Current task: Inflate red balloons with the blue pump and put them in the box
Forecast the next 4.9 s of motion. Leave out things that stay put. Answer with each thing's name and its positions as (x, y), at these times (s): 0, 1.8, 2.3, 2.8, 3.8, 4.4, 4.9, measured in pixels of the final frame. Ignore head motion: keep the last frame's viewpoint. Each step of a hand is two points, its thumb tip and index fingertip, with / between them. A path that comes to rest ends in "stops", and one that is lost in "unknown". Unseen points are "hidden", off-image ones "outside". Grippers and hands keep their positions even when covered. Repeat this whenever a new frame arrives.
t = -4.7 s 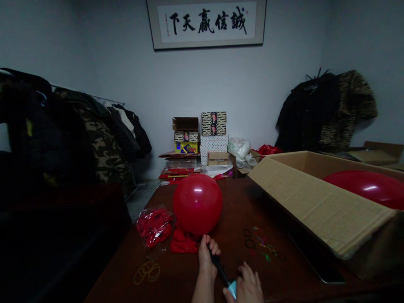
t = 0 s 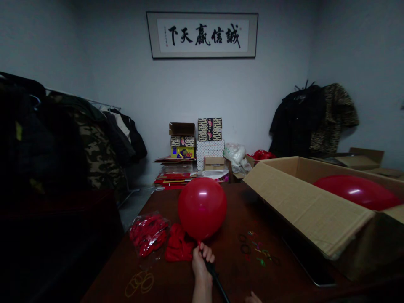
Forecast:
red balloon: (202, 208) (188, 209) (196, 198) (182, 200) (223, 188) outside outside
left hand: (202, 244)/(201, 250) (201, 240)/(200, 250) (184, 229)/(188, 239) (197, 234)/(199, 241) (217, 253)/(223, 254) (217, 260)/(223, 260) outside

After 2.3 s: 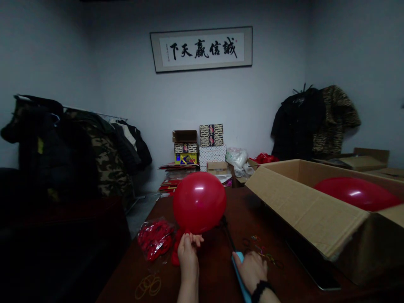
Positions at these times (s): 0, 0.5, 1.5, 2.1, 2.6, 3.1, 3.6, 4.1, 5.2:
red balloon: (199, 202) (186, 204) (223, 192) outside outside outside outside outside (211, 213)
left hand: (189, 231)/(193, 241) (201, 237)/(203, 244) (219, 252)/(224, 253) (216, 254)/(221, 254) outside outside/(242, 273) outside/(245, 288) outside (207, 224)/(208, 226)
right hand: (236, 252)/(244, 260) (217, 248)/(219, 243) (220, 231)/(219, 240) (220, 264)/(211, 248) outside outside outside outside (260, 224)/(257, 218)

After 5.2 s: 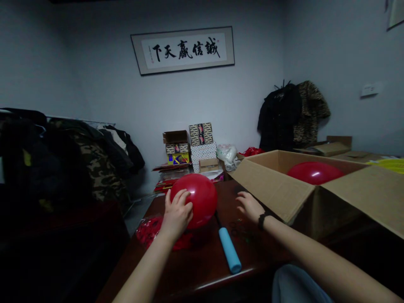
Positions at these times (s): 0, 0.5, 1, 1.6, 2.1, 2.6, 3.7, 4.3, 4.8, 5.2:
red balloon: (194, 200) (183, 212) (190, 206) (192, 206) (191, 211) (206, 237) (209, 251) (194, 247) (202, 247) (211, 251)
small pink rubber band: hidden hidden hidden (239, 218) (199, 181) (197, 202) hidden hidden hidden (205, 210)
left hand: (191, 209)/(192, 210) (197, 214)/(197, 215) (195, 213)/(194, 214) (194, 208)/(194, 209) (192, 197)/(192, 199) (199, 208)/(202, 207) (199, 217)/(200, 220) (206, 220)/(207, 223) (209, 225)/(209, 228) (202, 224)/(205, 225)
right hand: (239, 207)/(236, 202) (244, 221)/(246, 221) (239, 217)/(242, 216) (236, 216)/(240, 220) (202, 189)/(202, 189) (197, 201)/(199, 204) (204, 211)/(206, 214) (206, 202)/(199, 195) (204, 201)/(201, 195) (204, 218)/(202, 200)

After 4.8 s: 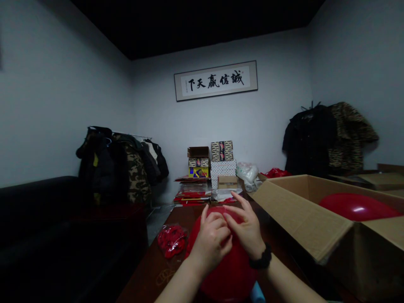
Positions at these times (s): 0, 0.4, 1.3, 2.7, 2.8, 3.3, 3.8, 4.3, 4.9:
red balloon: (224, 254) (232, 261) (228, 275) (237, 255) (239, 255) (240, 256) (230, 259) (212, 275) (214, 274)
small pink rubber band: hidden (227, 222) (223, 235) hidden hidden hidden hidden hidden hidden
left hand: (230, 236)/(231, 239) (224, 234)/(227, 235) (223, 238)/(228, 239) (217, 238)/(219, 239) (216, 239)/(218, 241) (213, 239)/(217, 242) (202, 237)/(202, 241) (207, 233)/(210, 237) (219, 253)/(219, 239)
right hand: (227, 213)/(224, 207) (226, 228)/(225, 212) (221, 240)/(221, 238) (223, 239)/(217, 239) (223, 240)/(217, 241) (220, 242)/(215, 243) (220, 247)/(216, 248) (218, 238)/(218, 241) (217, 247)/(216, 250)

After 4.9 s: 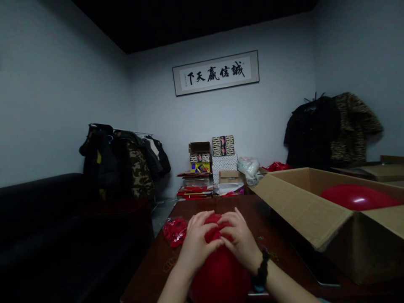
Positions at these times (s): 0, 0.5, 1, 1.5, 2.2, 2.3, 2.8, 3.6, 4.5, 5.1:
red balloon: (218, 261) (232, 245) (214, 261) (223, 269) (232, 266) (232, 267) (216, 262) (223, 243) (236, 228) (214, 260)
small pink rubber band: hidden hidden hidden (218, 224) (223, 224) (224, 226) (224, 217) hidden hidden hidden
left hand: (222, 242)/(222, 229) (219, 241)/(226, 233) (214, 232)/(221, 228) (216, 232)/(224, 228) (213, 228)/(217, 229) (214, 229)/(219, 230) (217, 229)/(221, 231) (214, 226)/(216, 225) (214, 228)/(216, 233) (211, 226)/(213, 228)
right hand: (220, 237)/(219, 239) (220, 239)/(218, 240) (220, 232)/(216, 230) (220, 225)/(219, 231) (233, 218)/(237, 220) (232, 214)/(237, 218) (229, 208)/(224, 208) (219, 229)/(216, 227) (221, 230)/(217, 231) (222, 229)/(220, 228)

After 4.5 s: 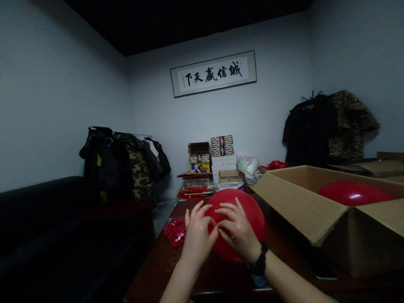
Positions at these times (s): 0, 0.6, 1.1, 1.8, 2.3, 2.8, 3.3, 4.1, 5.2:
red balloon: (235, 226) (215, 255) (218, 243) (217, 236) (239, 206) (277, 187) (293, 172) (305, 167) (298, 171)
left hand: (214, 226)/(216, 230) (211, 224)/(213, 226) (214, 228)/(219, 224) (222, 230)/(223, 212) (226, 217)/(213, 195) (274, 201)/(256, 176) (291, 184)/(270, 166) (288, 161)/(280, 156) (282, 170)/(275, 161)
right hand: (220, 228)/(217, 229) (221, 227)/(219, 226) (222, 228)/(219, 226) (230, 224)/(225, 220) (253, 220)/(247, 221) (298, 209)/(291, 208) (337, 198)/(326, 196) (345, 166)/(352, 154) (328, 167)/(329, 165)

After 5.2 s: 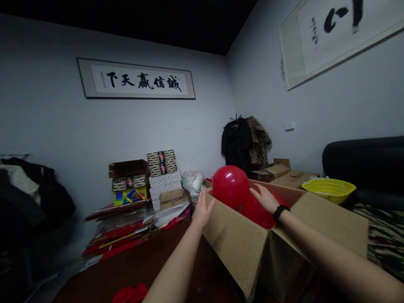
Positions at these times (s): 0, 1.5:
left hand: (213, 200)/(207, 188) outside
right hand: (250, 188)/(251, 184) outside

